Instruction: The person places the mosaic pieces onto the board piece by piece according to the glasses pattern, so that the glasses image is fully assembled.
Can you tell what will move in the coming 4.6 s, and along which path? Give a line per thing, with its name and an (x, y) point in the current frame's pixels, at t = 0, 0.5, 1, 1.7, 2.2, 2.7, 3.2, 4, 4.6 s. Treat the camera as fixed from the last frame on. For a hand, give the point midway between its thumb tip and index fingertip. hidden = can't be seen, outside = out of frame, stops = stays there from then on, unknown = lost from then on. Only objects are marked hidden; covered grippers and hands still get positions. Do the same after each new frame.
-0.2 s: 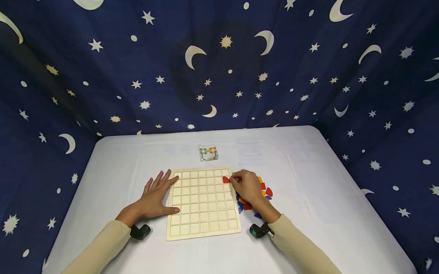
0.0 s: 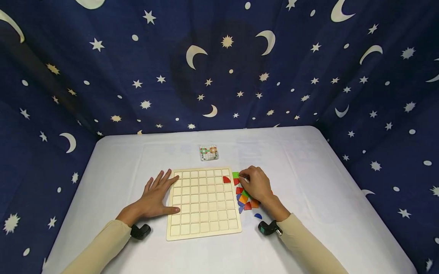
orange square tile: (244, 199) (244, 199) (245, 200) (230, 190) (220, 183) stops
red quarter-circle tile: (237, 182) (237, 182) (237, 182) (237, 182) (237, 182) (237, 182) (237, 182) (238, 185) (214, 179)
right hand: (239, 179) (241, 198) (245, 204) (246, 207) (222, 187) (220, 184) (235, 186) (235, 190) (214, 178)

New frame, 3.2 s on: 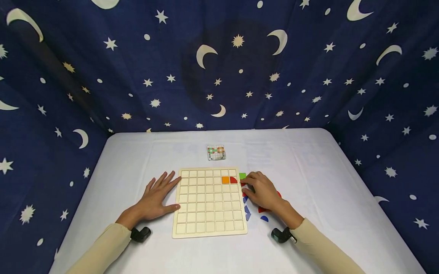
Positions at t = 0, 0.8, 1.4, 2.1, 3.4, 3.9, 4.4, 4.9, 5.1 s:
red quarter-circle tile: (243, 183) (244, 186) (221, 179) stops
pale orange square tile: (265, 207) (265, 207) hidden hidden hidden (270, 208) (239, 195) (218, 189) (217, 189)
right hand: (241, 187) (241, 191) (220, 179) (223, 182) (253, 198) (266, 214) (236, 198) (217, 194) (218, 193)

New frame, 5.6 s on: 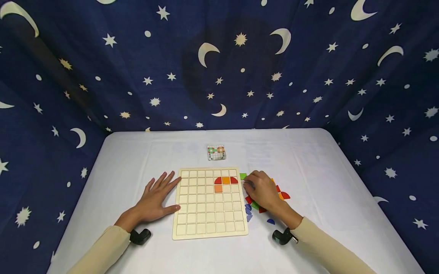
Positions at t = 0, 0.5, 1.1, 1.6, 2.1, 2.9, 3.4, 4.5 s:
red quarter-circle tile: (262, 184) (262, 185) (232, 191) (219, 197) stops
orange square tile: (271, 182) (271, 182) (271, 182) (271, 182) (271, 182) (272, 183) (257, 183) (226, 196)
right hand: (246, 184) (260, 186) (232, 193) (219, 197) (227, 195) (269, 185) (255, 186) (227, 204)

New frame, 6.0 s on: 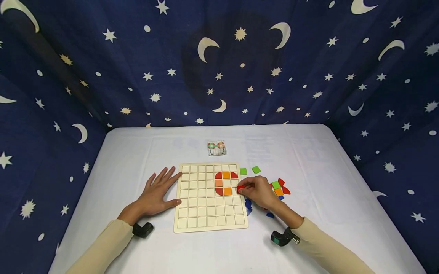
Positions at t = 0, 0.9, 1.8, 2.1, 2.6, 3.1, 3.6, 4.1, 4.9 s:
orange square tile: (279, 192) (279, 192) (279, 192) (276, 197) (271, 192) (236, 182) stops
right hand: (239, 190) (249, 178) (281, 197) (273, 200) (269, 195) (236, 188) (236, 188) (249, 207) (249, 211)

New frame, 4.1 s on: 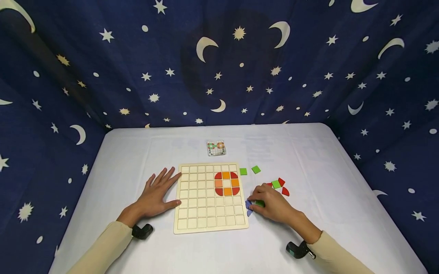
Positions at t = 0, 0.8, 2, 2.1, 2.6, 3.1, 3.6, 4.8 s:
blue semicircle tile: (248, 203) (250, 208) (235, 200) stops
blue semicircle tile: (249, 213) (249, 213) (249, 213) (249, 213) (251, 216) (253, 212) (248, 209) (237, 209)
right hand: (249, 208) (249, 211) (240, 206) (243, 210) (248, 220) (250, 217) (245, 211) (239, 213)

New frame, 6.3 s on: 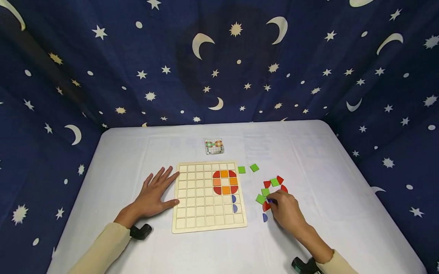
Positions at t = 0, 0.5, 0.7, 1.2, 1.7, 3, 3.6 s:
blue semicircle tile: (270, 201) (256, 204) (237, 209) (226, 217) stops
right hand: (270, 203) (252, 208) (239, 211) (226, 221) (229, 226) (227, 225) (227, 223)

